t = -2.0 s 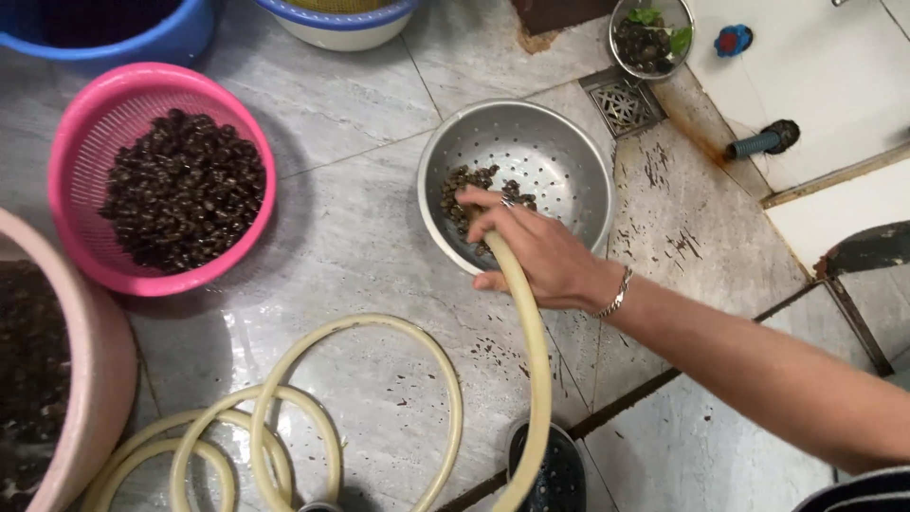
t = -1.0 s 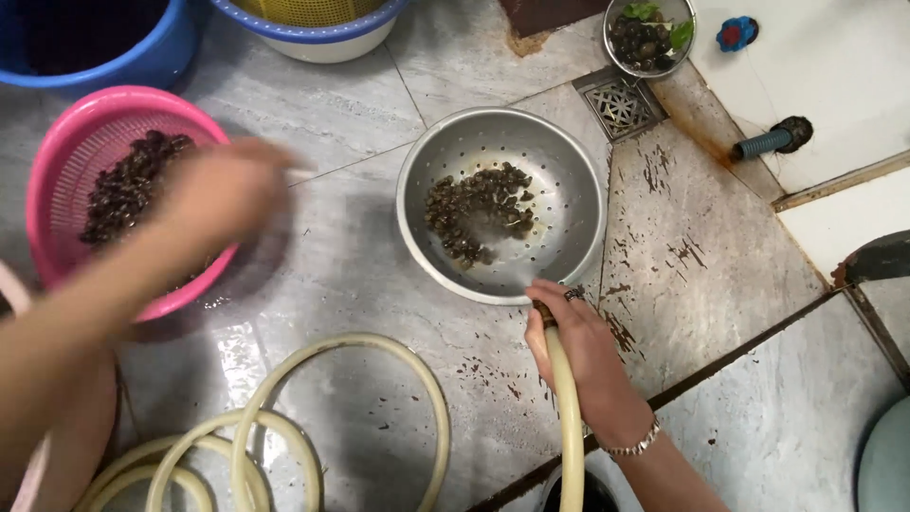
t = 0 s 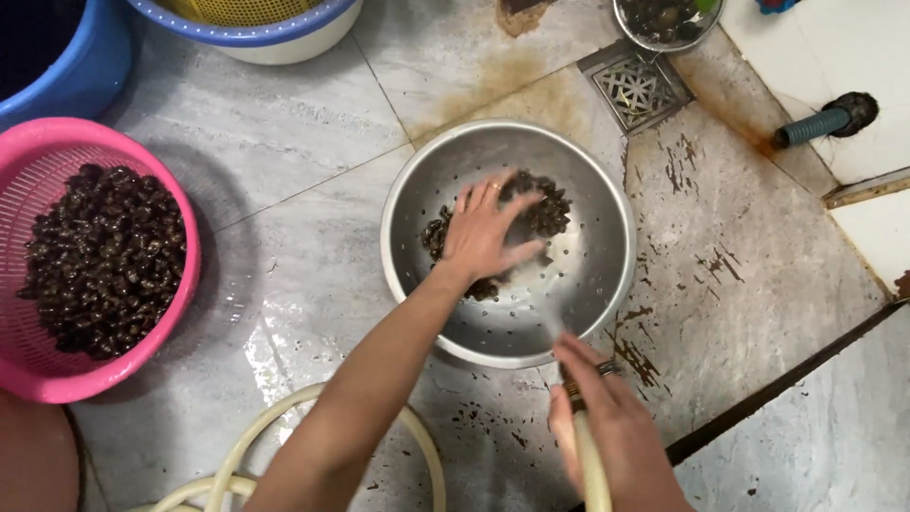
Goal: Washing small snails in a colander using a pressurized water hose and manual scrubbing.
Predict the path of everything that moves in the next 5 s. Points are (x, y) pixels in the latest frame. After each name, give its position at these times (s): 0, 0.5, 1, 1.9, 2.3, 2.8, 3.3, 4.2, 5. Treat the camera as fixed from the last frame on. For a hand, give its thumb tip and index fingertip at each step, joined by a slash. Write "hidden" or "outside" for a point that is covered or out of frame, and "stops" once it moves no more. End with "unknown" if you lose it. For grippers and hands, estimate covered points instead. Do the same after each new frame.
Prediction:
cream water hose with brass nozzle: (587, 444) (581, 483) (579, 476) (611, 470) (588, 480) (602, 475) (589, 475) (595, 479) (632, 494)
small batch of dark snails: (523, 216) (472, 240) (465, 246) (461, 263) (504, 260) (512, 253) (463, 265) (472, 253) (477, 255)
left hand: (549, 251)/(543, 197) (504, 277)/(531, 252) (542, 311)/(570, 286) (521, 257)/(524, 277) (514, 249)/(513, 207) (544, 277)/(544, 242) (560, 238)/(553, 214) (548, 236)/(534, 230) (573, 200)/(578, 199)
right hand: (550, 400)/(552, 344) (549, 447)/(541, 361) (552, 426)/(541, 349) (566, 432)/(563, 364) (546, 436)/(539, 374) (562, 423)/(556, 367) (517, 492)/(554, 361) (562, 441)/(556, 364) (602, 427)/(606, 365)

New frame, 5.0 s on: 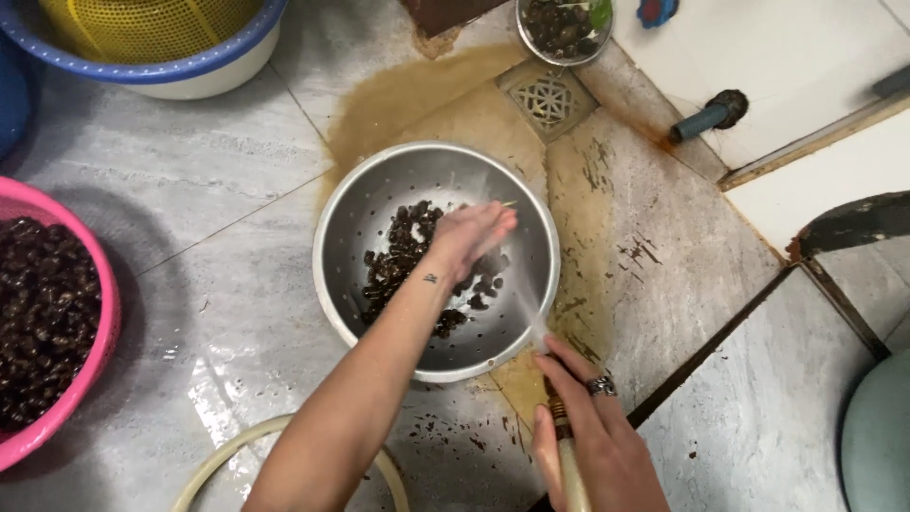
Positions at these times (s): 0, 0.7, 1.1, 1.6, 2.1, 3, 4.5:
cream water hose with brass nozzle: (572, 469) (573, 465) (582, 456) (556, 479) (555, 476) (578, 461) (560, 476)
small batch of dark snails: (407, 266) (402, 278) (401, 277) (393, 287) (438, 300) (439, 330) (446, 321)
left hand: (499, 205)/(506, 204) (499, 296)/(495, 245) (451, 305)/(486, 280) (487, 300)/(480, 246) (466, 252)/(454, 210) (487, 282)/(478, 235) (487, 259)/(482, 233)
right hand: (540, 412)/(537, 353) (533, 425)/(533, 358) (542, 407)/(538, 356) (525, 449)/(502, 372) (523, 438)/(503, 370) (534, 413)/(527, 358) (520, 431)/(514, 368)

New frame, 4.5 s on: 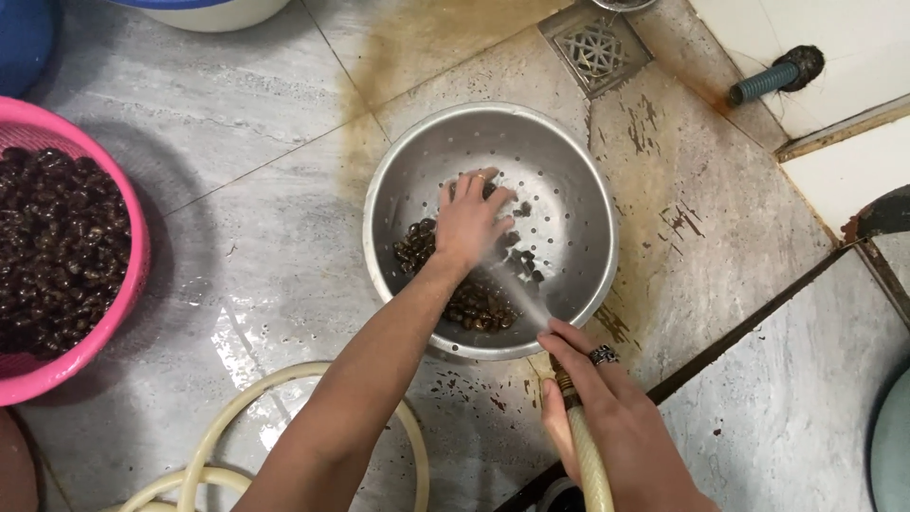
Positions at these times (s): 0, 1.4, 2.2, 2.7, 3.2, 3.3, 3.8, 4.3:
cream water hose with brass nozzle: (586, 444) (661, 476) (585, 460) (588, 468) (601, 460) (626, 449) (575, 439) (545, 438)
steel colander: (491, 230) (491, 230) (491, 230) (491, 230) (491, 230) (491, 230) (488, 241) (448, 247)
small batch of dark snails: (475, 282) (467, 253) (431, 271) (432, 281) (461, 292) (462, 298) (442, 256) (422, 238)
left hand: (517, 222)/(513, 194) (602, 144)/(617, 149) (510, 318)/(519, 274) (490, 226)/(495, 234) (512, 222)/(510, 195) (490, 229)/(502, 197) (372, 233)/(363, 176) (477, 267)/(434, 193)
right hand: (546, 396)/(544, 333) (632, 407)/(636, 348) (564, 427)/(533, 349) (547, 419)/(533, 352) (558, 409)/(551, 354) (580, 400)/(574, 346) (526, 398)/(511, 348) (499, 393)/(485, 351)

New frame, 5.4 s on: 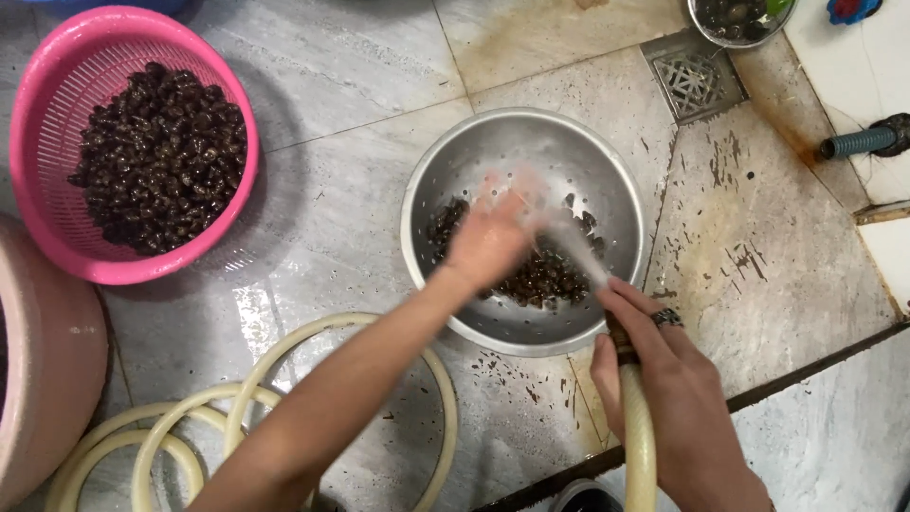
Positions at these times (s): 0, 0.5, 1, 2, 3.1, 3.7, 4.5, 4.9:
cream water hose with brass nozzle: (637, 405) (628, 406) (617, 437) (615, 436) (626, 437) (626, 441) (682, 462) (681, 476)
steel colander: (523, 232) (541, 238) (539, 232) (547, 231) stops
small batch of dark snails: (526, 267) (515, 265) (543, 258) (553, 262) (559, 251) (559, 250) (555, 230) (555, 230)
left hand: (512, 236)/(547, 221) (465, 158)/(458, 152) (470, 147)/(460, 141) (529, 208)/(529, 198) (540, 193)/(526, 188) (525, 198)/(525, 182) (653, 172)/(664, 165) (646, 182)/(651, 184)
right hand: (594, 376)/(592, 299) (581, 364)/(577, 299) (595, 397)/(567, 328) (597, 424)/(574, 328) (573, 427)/(583, 334) (582, 424)/(584, 338) (662, 402)/(665, 339) (660, 410)/(678, 348)

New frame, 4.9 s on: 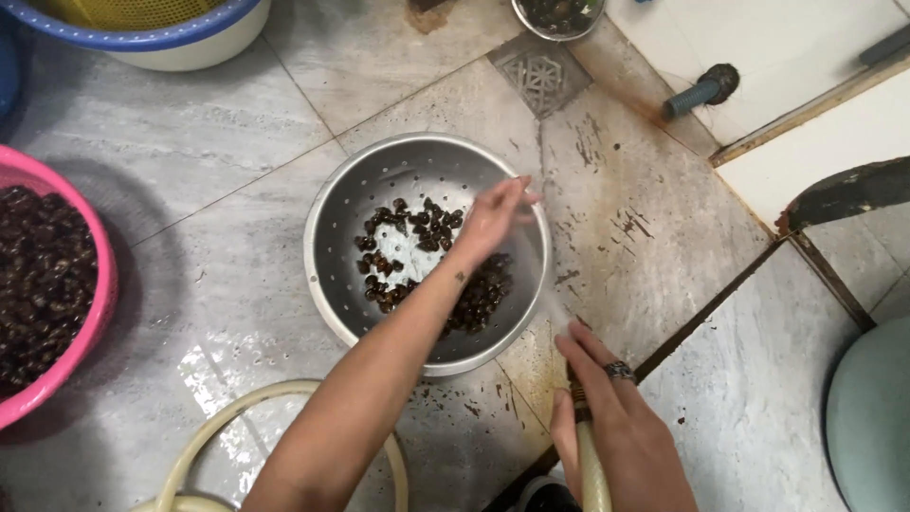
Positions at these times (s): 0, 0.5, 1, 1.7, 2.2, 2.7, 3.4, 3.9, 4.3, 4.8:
cream water hose with brass nozzle: (590, 458) (542, 441) (569, 433) (551, 429) (566, 424) (573, 417) (557, 432) (542, 434) (561, 434) (557, 437)
small batch of dark snails: (429, 260) (425, 264) (421, 279) (422, 244) (395, 264) (400, 264) (420, 276) (405, 274) (407, 274) (389, 273)
left hand: (515, 182)/(526, 180) (513, 338)/(504, 273) (421, 251)/(436, 232) (460, 304)/(470, 257) (501, 262)/(488, 210) (459, 266)/(483, 249) (435, 208)/(425, 242) (512, 322)/(482, 248) (475, 292)/(482, 266) (465, 245)/(465, 272)
right hand: (562, 398)/(561, 335) (513, 403)/(485, 341) (533, 395)/(515, 337) (505, 387)/(489, 337) (528, 374)/(517, 324) (533, 373)/(523, 329) (517, 402)/(498, 334) (501, 400)/(487, 338) (519, 385)/(509, 336) (513, 389)/(500, 336)

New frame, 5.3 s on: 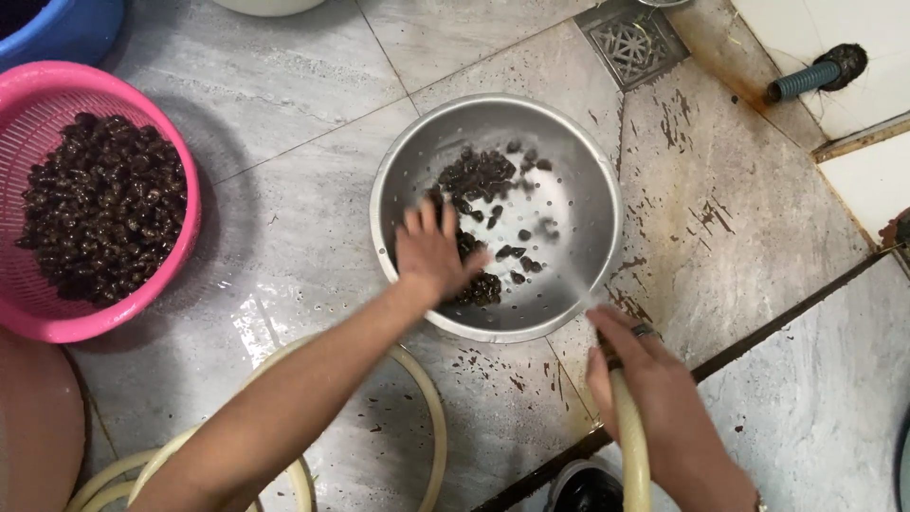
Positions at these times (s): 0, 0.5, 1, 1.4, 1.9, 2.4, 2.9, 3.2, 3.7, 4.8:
cream water hose with brass nozzle: (628, 412) (605, 424) (595, 428) (623, 415) (619, 418) (622, 417) (662, 453) (661, 446) (591, 435) (596, 443)
small batch of dark snails: (478, 213) (477, 205) (466, 203) (482, 187) (475, 194) (475, 194) (475, 194) (475, 194) (482, 181) (481, 194)
left hand: (500, 257)/(454, 200) (539, 269)/(523, 234) (510, 197)/(519, 212) (509, 248)/(511, 239) (524, 339)/(504, 323) (500, 292)/(504, 313) (629, 185)/(651, 187) (615, 179)/(628, 166) (501, 282)/(512, 202) (498, 274)/(529, 264)
right hand: (589, 362)/(582, 317) (558, 371)/(549, 326) (559, 385)/(545, 323) (581, 361)/(576, 311) (576, 362)/(569, 319) (578, 360)/(571, 317) (633, 385)/(646, 323) (625, 387)/(638, 329) (551, 386)/(546, 334) (556, 392)/(553, 335)

